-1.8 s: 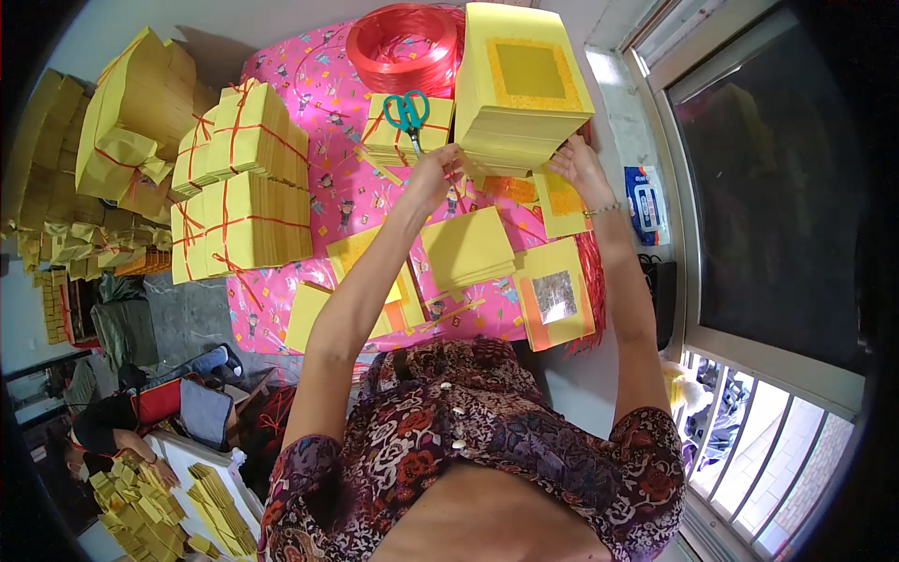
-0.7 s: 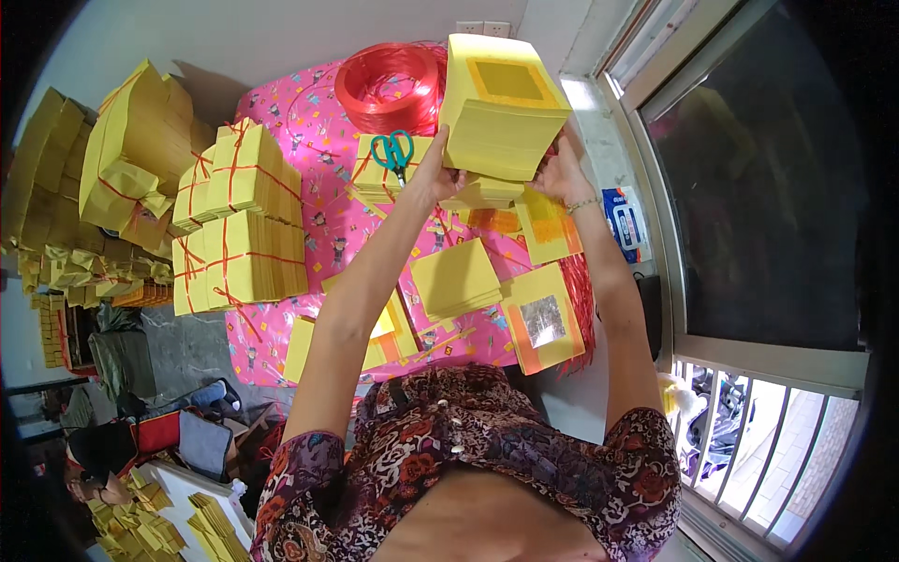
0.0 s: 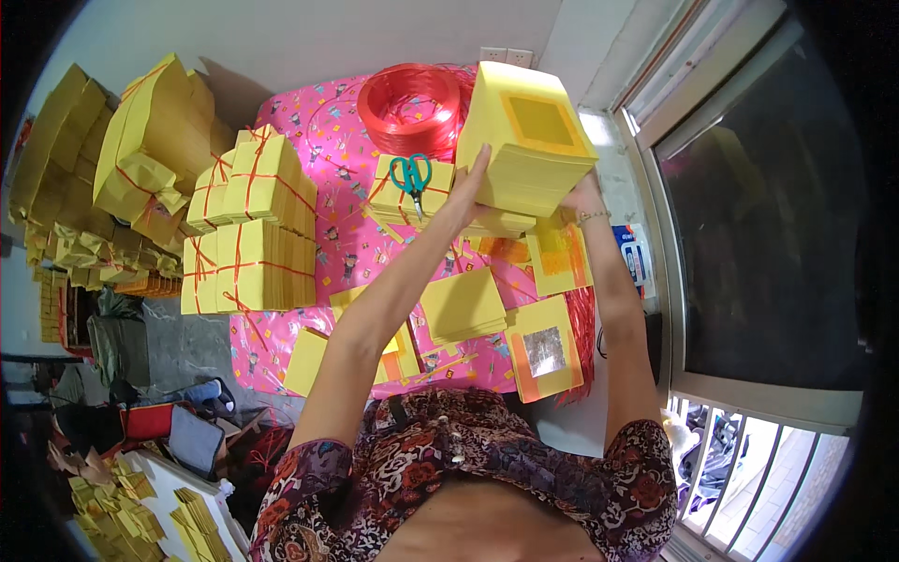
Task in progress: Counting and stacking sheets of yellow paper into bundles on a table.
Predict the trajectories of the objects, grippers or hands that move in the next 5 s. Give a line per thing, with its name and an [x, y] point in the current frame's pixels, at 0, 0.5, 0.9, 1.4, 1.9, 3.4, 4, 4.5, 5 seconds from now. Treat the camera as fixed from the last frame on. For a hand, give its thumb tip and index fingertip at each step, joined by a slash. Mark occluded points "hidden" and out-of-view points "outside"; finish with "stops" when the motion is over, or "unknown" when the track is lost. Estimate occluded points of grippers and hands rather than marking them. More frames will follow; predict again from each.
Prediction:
thick stack of yellow paper with gold foil square: [523, 139] [594, 137] [546, 175] [392, 270] [381, 297] [381, 307] stops
left hand: [482, 145]/[493, 161] [565, 167]/[536, 167] [504, 243]/[481, 225] [351, 335]/[359, 317] [347, 348]/[361, 331] [344, 351]/[358, 336] [375, 370]/[345, 346] [381, 373]/[374, 358] [384, 373]/[375, 359]
right hand: [572, 145]/[546, 144] [648, 172]/[627, 165] [621, 209]/[598, 197] [453, 287]/[437, 279] [421, 328]/[417, 302] [442, 318]/[438, 307] [419, 355]/[423, 315] [418, 351]/[413, 319] [372, 259]/[367, 243]

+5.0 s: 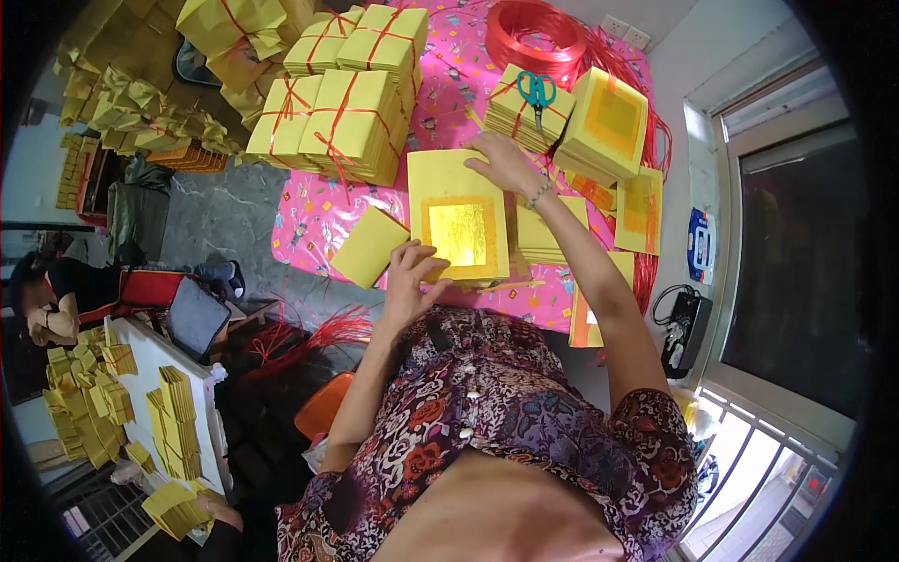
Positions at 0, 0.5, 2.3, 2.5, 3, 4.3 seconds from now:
left hand: [446, 283]/[443, 264] [446, 285]/[442, 266] [391, 266]/[418, 268] [386, 267]/[416, 272] [382, 267]/[409, 277] [411, 210]/[428, 214]
right hand: [469, 165]/[468, 147] [483, 184]/[480, 177] [502, 254]/[484, 261] [507, 251]/[488, 260] [509, 249]/[487, 263] [510, 209]/[485, 223]

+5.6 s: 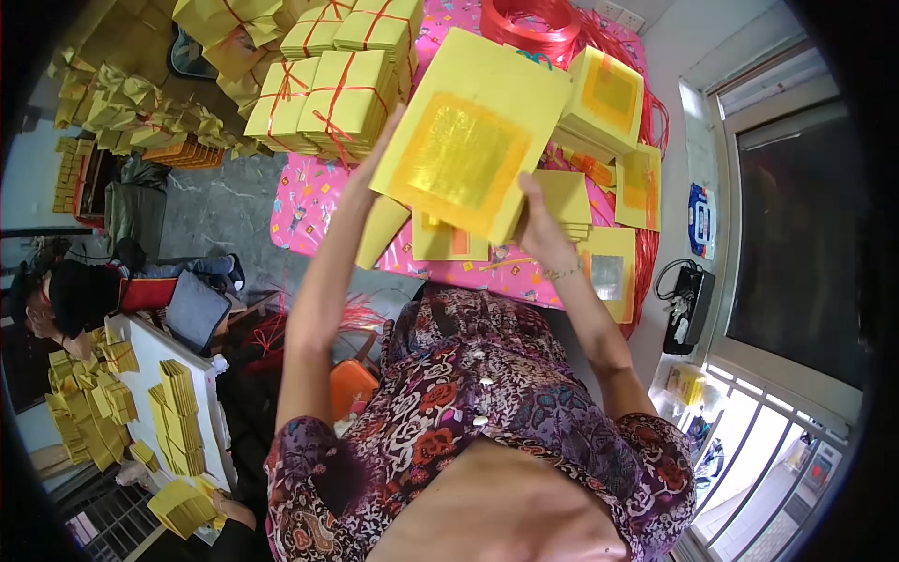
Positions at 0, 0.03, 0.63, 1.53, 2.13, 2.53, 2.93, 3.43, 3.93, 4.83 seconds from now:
thick stack of yellow paper with gold foil square: [471, 138] [469, 138] [425, 216] [424, 226] [434, 224] [440, 222] [442, 218] [446, 217] [449, 219] [444, 199]
left hand: [401, 109]/[439, 118] [400, 102]/[438, 113] [388, 180]/[412, 185] [337, 214]/[352, 215] [381, 263]/[396, 253] [386, 260]/[401, 251] [384, 254]/[403, 245] [391, 257]/[406, 246] [380, 259]/[400, 245] unknown
right hand: [520, 174]/[492, 174] [517, 181]/[490, 178] [443, 260]/[424, 252] [457, 270]/[444, 281] [450, 165]/[447, 179] [458, 171]/[452, 183] [464, 170]/[459, 185] [470, 154]/[463, 168] [432, 164]/[429, 119] [473, 169]/[461, 131]

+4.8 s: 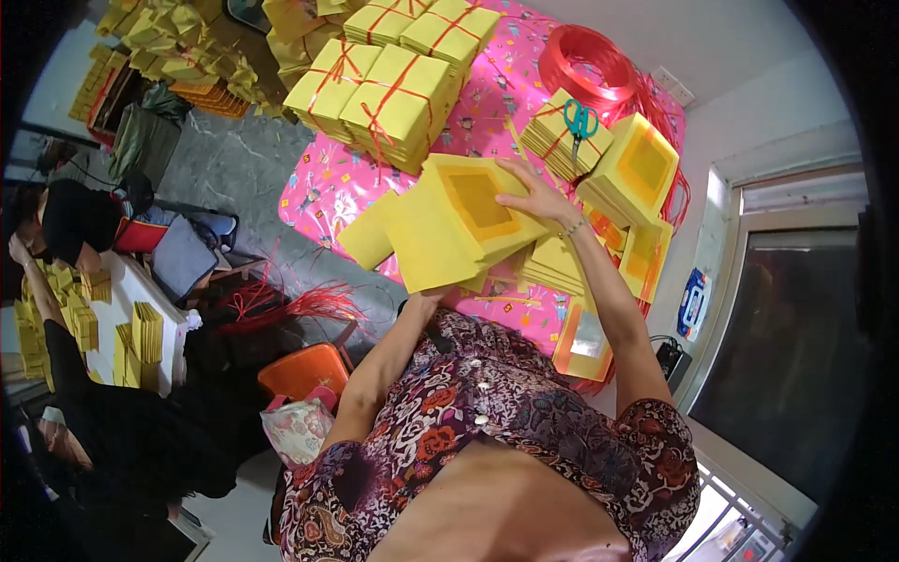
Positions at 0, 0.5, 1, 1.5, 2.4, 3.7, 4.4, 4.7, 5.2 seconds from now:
thick stack of yellow paper with gold foil square: [464, 222] [445, 241] [454, 271] [474, 258] [482, 214] [468, 225] [463, 223] stops
right hand: [499, 202]/[497, 162] [480, 239]/[499, 193] [522, 286]/[531, 224] [524, 240]/[505, 244] [531, 225]/[503, 221] [510, 239]/[487, 237] [510, 195]/[517, 188] [500, 196]/[511, 184] [501, 252]/[482, 247]

